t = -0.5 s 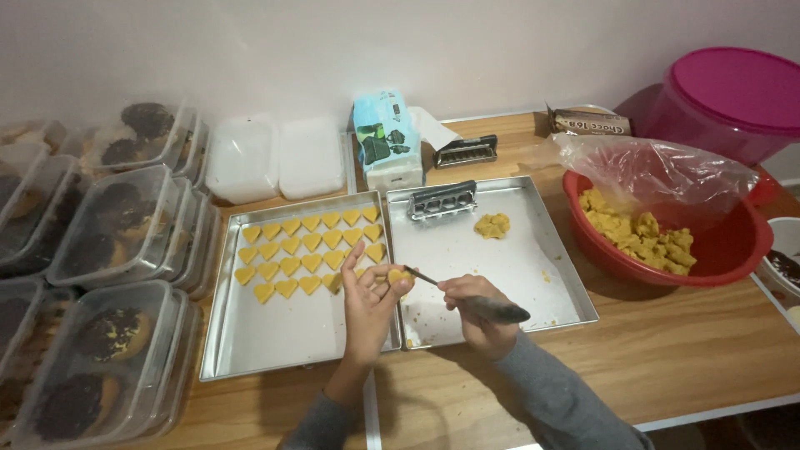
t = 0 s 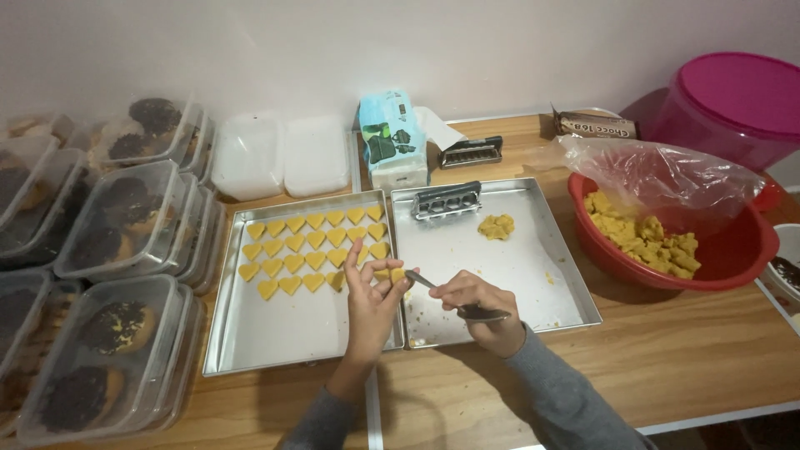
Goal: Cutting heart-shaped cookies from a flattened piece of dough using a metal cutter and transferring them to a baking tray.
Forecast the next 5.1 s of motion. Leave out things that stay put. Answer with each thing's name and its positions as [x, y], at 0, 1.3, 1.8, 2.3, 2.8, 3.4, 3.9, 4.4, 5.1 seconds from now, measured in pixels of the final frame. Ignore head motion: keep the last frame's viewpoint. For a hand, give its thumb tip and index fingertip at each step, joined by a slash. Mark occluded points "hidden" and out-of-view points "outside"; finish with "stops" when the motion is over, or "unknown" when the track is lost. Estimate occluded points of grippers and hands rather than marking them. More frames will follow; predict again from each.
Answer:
heart-shaped dough cookie: [398, 275] [406, 282] [406, 280] [400, 277] [384, 269] [249, 277] [246, 288] hidden hidden
metal spoon: [458, 301] [465, 297] [456, 316] [457, 310] [475, 295] [478, 284] [480, 280] [481, 277] [489, 271]
left hand: [403, 280]/[355, 242] [396, 273]/[383, 250] [399, 274]/[390, 253] [380, 268]/[386, 253] [378, 267]/[368, 252] [247, 279]/[245, 267] [244, 295]/[240, 279] [243, 299]/[238, 287] [240, 300]/[239, 287]
right hand: [451, 298]/[441, 304] [450, 288]/[453, 287] [444, 317]/[441, 303] [444, 307]/[445, 298] [462, 289]/[459, 293] [462, 276]/[462, 278] [463, 272]/[463, 274] [464, 269]/[464, 271] [473, 262]/[472, 264]

